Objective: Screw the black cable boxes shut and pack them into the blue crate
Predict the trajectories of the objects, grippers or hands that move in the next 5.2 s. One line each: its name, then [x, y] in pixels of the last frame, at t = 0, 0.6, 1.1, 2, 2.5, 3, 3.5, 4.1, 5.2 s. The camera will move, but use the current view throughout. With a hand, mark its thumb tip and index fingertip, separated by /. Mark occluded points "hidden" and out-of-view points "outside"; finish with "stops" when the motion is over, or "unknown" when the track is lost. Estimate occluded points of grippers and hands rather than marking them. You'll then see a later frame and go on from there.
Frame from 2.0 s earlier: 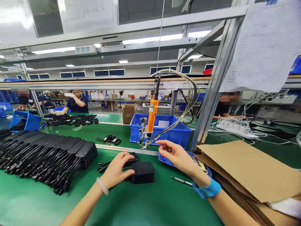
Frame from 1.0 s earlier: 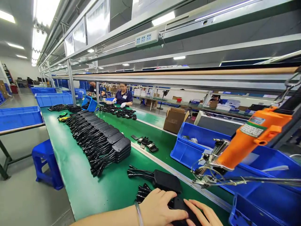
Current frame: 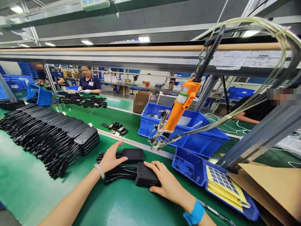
orange electric screwdriver: [182, 105] [182, 105] [182, 105] [182, 105] [183, 106] [195, 109] [192, 109] [199, 115] [206, 123]
black cable box: [134, 154] [132, 154] [132, 154] [129, 148] stops
black cable box: [147, 180] [147, 180] [147, 180] [148, 179] [153, 174] stops
black cable box: [146, 185] [146, 185] [146, 185] [147, 184] [153, 179] stops
left hand: [126, 156]/[124, 141] [127, 161]/[128, 150] [126, 162]/[129, 150] [128, 157]/[129, 146] [144, 184]/[151, 172] [144, 182]/[151, 173] [146, 183]/[152, 173] [145, 183]/[152, 173] [136, 184]/[149, 169]
right hand: [154, 189]/[144, 164] [154, 188]/[144, 164] [153, 188]/[144, 163] [150, 187]/[147, 162] [177, 109]/[170, 108] [197, 106]/[178, 112] [190, 110]/[176, 116] [199, 117]/[179, 120] [205, 127]/[184, 129]

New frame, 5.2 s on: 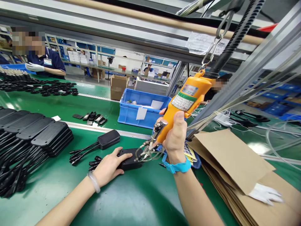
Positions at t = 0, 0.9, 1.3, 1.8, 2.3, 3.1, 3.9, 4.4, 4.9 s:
orange electric screwdriver: [181, 107] [158, 89] [145, 93] [194, 70] [167, 94] [208, 95] [184, 105] [187, 108] [199, 111]
black cable box: [130, 156] [138, 155] [138, 155] [137, 155] [137, 155] [130, 146] [110, 135] stops
black cable box: [131, 164] [131, 164] [131, 164] [131, 164] [131, 164] [131, 164] [136, 158] stops
left hand: [120, 171]/[131, 155] [132, 165]/[137, 153] [132, 166]/[137, 154] [133, 166]/[138, 153] [135, 164]/[131, 145] [124, 153]/[119, 141] [130, 166]/[134, 156] stops
right hand: [181, 111]/[161, 114] [157, 91]/[143, 97] [141, 94]/[132, 104] [182, 81]/[159, 88] [162, 103]/[145, 106] [202, 102]/[173, 101] [183, 110]/[165, 110] [184, 114]/[168, 116] [204, 115]/[177, 114]

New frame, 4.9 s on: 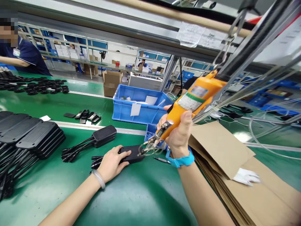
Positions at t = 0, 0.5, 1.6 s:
orange electric screwdriver: [190, 104] [171, 92] [196, 62]
right hand: [193, 107]/[168, 108] [172, 93]/[155, 98] [194, 74]/[164, 78]

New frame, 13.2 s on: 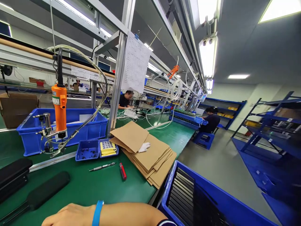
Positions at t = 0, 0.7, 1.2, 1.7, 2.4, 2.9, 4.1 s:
orange electric screwdriver: [60, 109] [60, 109] [66, 113] [82, 118] [84, 127] [84, 131] [60, 133]
black cable box: [48, 190] [48, 190] [46, 192] [50, 189] [50, 190] [50, 189] [60, 188]

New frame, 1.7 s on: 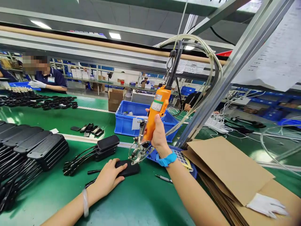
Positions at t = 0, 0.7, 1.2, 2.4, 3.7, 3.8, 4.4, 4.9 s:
orange electric screwdriver: [157, 113] [157, 124] [158, 128] [139, 123] [144, 130] [148, 132] [152, 110] [140, 104]
black cable box: [107, 153] [107, 153] [107, 153] [107, 153] [107, 153] [107, 153] [107, 153] [111, 178]
black cable box: [108, 148] [108, 148] [108, 148] [108, 148] [108, 148] [108, 148] [108, 148] [112, 172]
black cable box: [108, 143] [108, 143] [108, 143] [108, 143] [108, 143] [108, 143] [108, 143] [111, 165]
black cable box: [127, 168] [128, 169] [128, 168] [134, 172] [127, 172] [127, 172] [109, 142] [109, 158]
left hand: [121, 177]/[126, 165] [121, 178]/[127, 167] [121, 177]/[128, 166] [127, 181]/[132, 169] [129, 181]/[129, 168] [129, 181]/[128, 170] [105, 139]/[103, 137] [105, 180]/[111, 154]
right hand: [156, 114]/[145, 112] [150, 125]/[144, 126] [154, 129]/[146, 129] [131, 126]/[126, 128] [134, 138]/[128, 137] [138, 139]/[131, 136] [149, 116]/[152, 109] [120, 166]/[126, 149]

